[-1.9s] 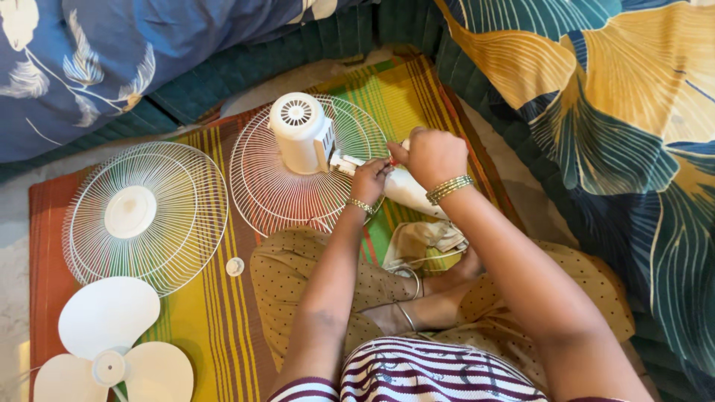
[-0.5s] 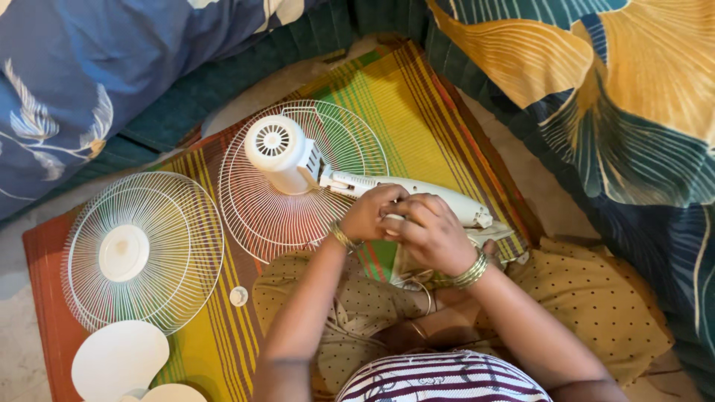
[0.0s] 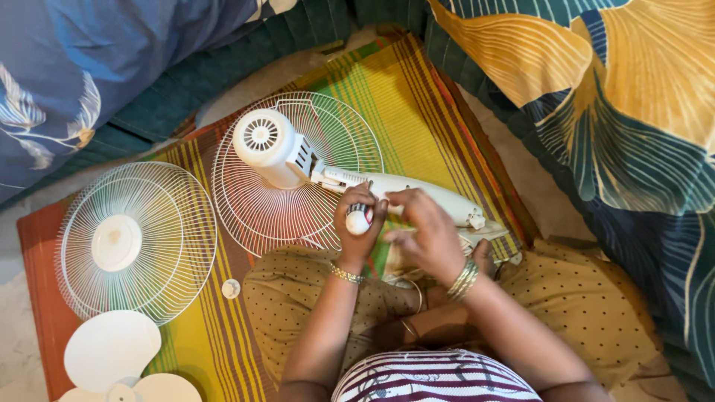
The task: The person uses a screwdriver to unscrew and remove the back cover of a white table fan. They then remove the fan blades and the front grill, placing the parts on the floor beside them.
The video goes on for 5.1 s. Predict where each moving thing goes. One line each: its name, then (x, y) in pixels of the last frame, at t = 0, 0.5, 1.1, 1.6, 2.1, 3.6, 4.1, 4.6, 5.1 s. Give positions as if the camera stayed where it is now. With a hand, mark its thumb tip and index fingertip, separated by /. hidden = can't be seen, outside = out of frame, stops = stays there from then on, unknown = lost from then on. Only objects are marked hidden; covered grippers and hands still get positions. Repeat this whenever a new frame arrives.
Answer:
red and white screwdriver: (360, 214) (299, 233) (294, 228) (294, 228) (298, 228) (297, 232) (314, 220) (342, 233) (374, 236)
white fan body with motor and rear grill: (315, 172) (316, 172) (321, 176) (324, 178) stops
left hand: (386, 211)/(372, 205) (301, 235)/(288, 232) (291, 229)/(278, 228) (294, 230)/(281, 228) (299, 231)/(286, 227) (297, 234)/(286, 226) (325, 226)/(303, 221) (361, 245)/(347, 239) (400, 253)/(388, 243)
right hand: (382, 236)/(391, 198) (391, 206)/(398, 179) (396, 219)/(397, 180) (399, 231)/(401, 191) (397, 229)/(399, 187) (413, 221)/(420, 183) (407, 220)/(410, 185) stops

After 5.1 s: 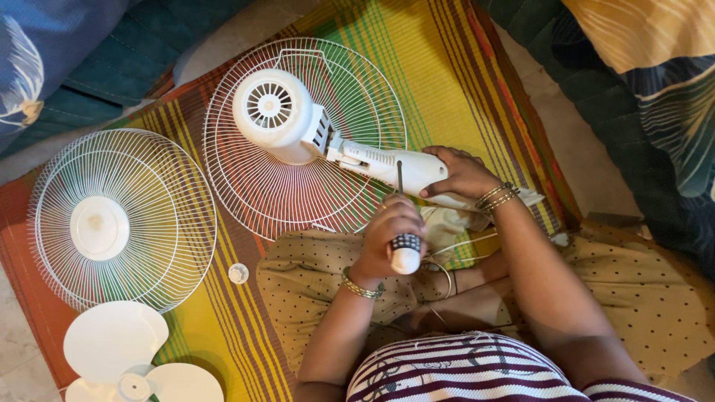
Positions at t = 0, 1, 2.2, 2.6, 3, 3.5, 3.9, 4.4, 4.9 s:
red and white screwdriver: (403, 223) (405, 180) (424, 162) (430, 164) (431, 172) (423, 153) (427, 154) (417, 173) (422, 159)
left hand: (435, 242)/(422, 232) (420, 198)/(419, 179) (423, 154)/(424, 137) (420, 163)/(421, 137) (404, 170)/(401, 143) (400, 147)/(410, 138) (410, 147)/(411, 138) (410, 153)/(410, 141) (403, 155)/(410, 142)
right hand: (424, 197)/(426, 153) (421, 187)/(421, 144) (433, 179)/(434, 171) (452, 193)/(440, 167) (427, 170)/(476, 174) (444, 203)/(418, 187) (432, 161)/(468, 172) (416, 174)/(461, 179) (411, 185)/(450, 178)

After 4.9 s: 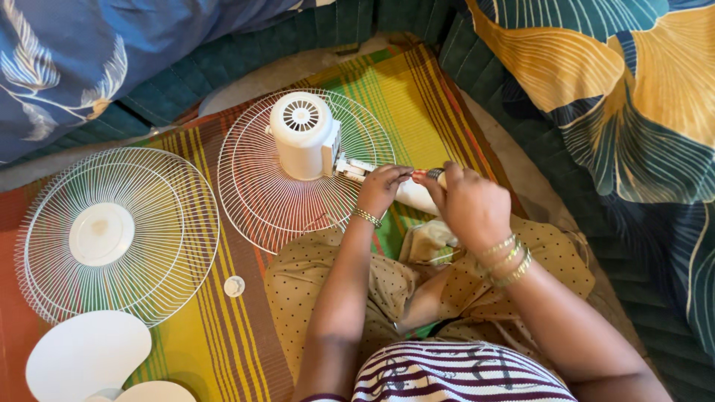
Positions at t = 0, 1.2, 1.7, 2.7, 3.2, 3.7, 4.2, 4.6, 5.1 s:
red and white screwdriver: (425, 175) (431, 188) (419, 183) (430, 170) (430, 183) (440, 182) (411, 207) (408, 207) (415, 200)
left hand: (404, 181)/(411, 170) (401, 211)/(394, 174) (402, 211)/(395, 173) (390, 203)/(389, 169) (392, 202)/(392, 173) (405, 189)/(412, 167) (403, 197)/(406, 178) (401, 191)/(401, 177) (401, 188)/(403, 177)
right hand: (422, 181)/(452, 179) (436, 206)/(443, 187) (421, 199)/(428, 186) (448, 195)/(434, 192) (430, 184)/(423, 194) (439, 177)/(433, 192) (399, 204)/(407, 208) (394, 194)/(410, 190) (407, 179)/(415, 180)

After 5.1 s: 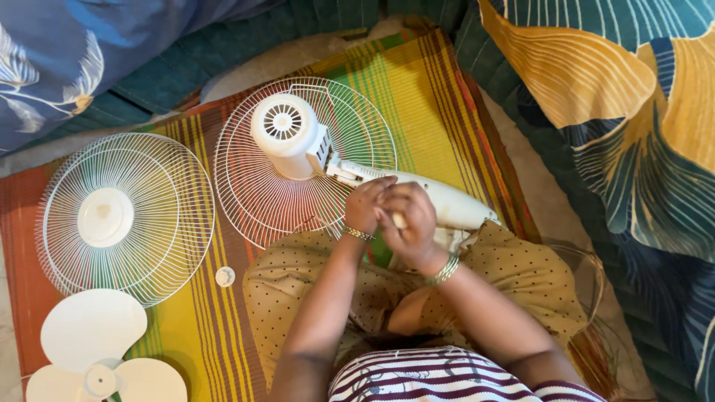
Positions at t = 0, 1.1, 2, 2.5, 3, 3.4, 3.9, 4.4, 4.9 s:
red and white screwdriver: (395, 214) (409, 196) (406, 194) (392, 211) (399, 205) (413, 198) (415, 187) (405, 183) (404, 182)
white fan body with motor and rear grill: (331, 166) (328, 166) (328, 168) (331, 168) (316, 165) (316, 165) (316, 165) (307, 170) (316, 169)
left hand: (390, 193)/(393, 180) (394, 195)/(387, 168) (395, 202)/(391, 173) (396, 206)/(395, 176) (404, 206)/(408, 171) (399, 210)/(400, 175) (408, 197)/(407, 175) (416, 185)/(406, 171) (404, 178)/(409, 158)
right hand: (375, 205)/(385, 204) (398, 207)/(407, 207) (420, 200)/(426, 204) (379, 226)/(387, 228) (386, 209)/(397, 198) (396, 197)/(406, 191) (402, 196)/(441, 182) (406, 223)/(394, 198) (414, 218)/(386, 208)

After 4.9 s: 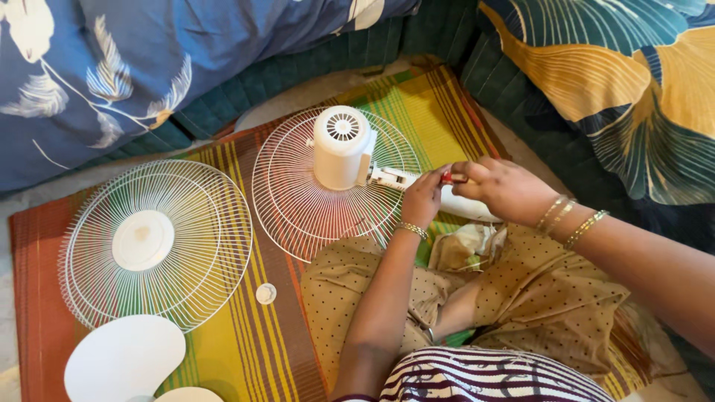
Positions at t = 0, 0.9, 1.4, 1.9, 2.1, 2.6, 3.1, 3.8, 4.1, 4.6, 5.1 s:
red and white screwdriver: (452, 178) (453, 184) (451, 184) (468, 175) (466, 174) (458, 187) (473, 184) (484, 194) (473, 195) (460, 196) (450, 193)
left hand: (442, 183)/(448, 164) (428, 182)/(431, 179) (426, 186)/(421, 184) (421, 204)/(411, 166) (424, 203)/(416, 166) (419, 197)/(421, 172) (427, 191)/(420, 172) (419, 196)/(415, 177) stops
right hand: (475, 198)/(451, 191) (453, 190)/(481, 184) (455, 198)/(472, 165) (456, 201)/(458, 181) (455, 179)/(485, 153) (453, 204)/(447, 201) (466, 192)/(483, 177) (495, 211)/(508, 194) (477, 214)/(487, 196) (464, 214)/(471, 196) (451, 210)/(456, 197)

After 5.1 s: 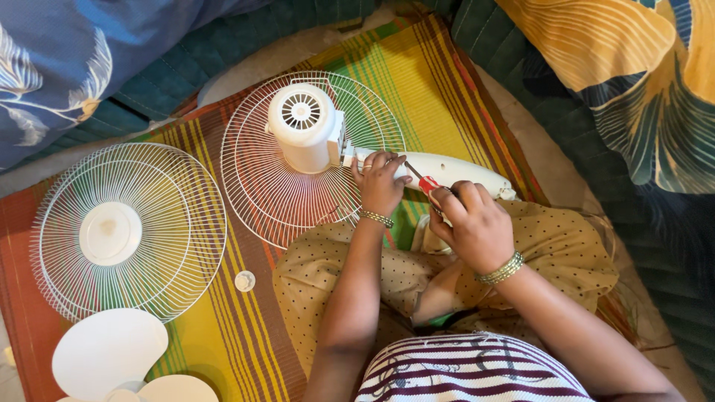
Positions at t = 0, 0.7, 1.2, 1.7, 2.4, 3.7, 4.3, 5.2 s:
red and white screwdriver: (432, 190) (431, 167) (428, 172) (432, 172) (429, 174) (426, 174) (420, 176) (424, 168)
white fan body with motor and rear grill: (347, 154) (342, 158) (349, 159) (345, 159) (339, 158) (336, 159) (335, 156) (336, 163)
left hand: (410, 180)/(405, 158) (408, 164)/(405, 158) (414, 167)/(411, 157) (407, 168)/(409, 161) (401, 163)/(407, 158) (399, 165)/(401, 158) (397, 164)/(401, 155) (404, 169)/(403, 162)
right hand: (434, 209)/(439, 195) (430, 183)/(456, 142) (423, 184)/(465, 180) (464, 192)/(454, 161) (452, 195)/(438, 165) (448, 185)/(432, 164) (436, 193)/(421, 178) (423, 172)/(452, 160)

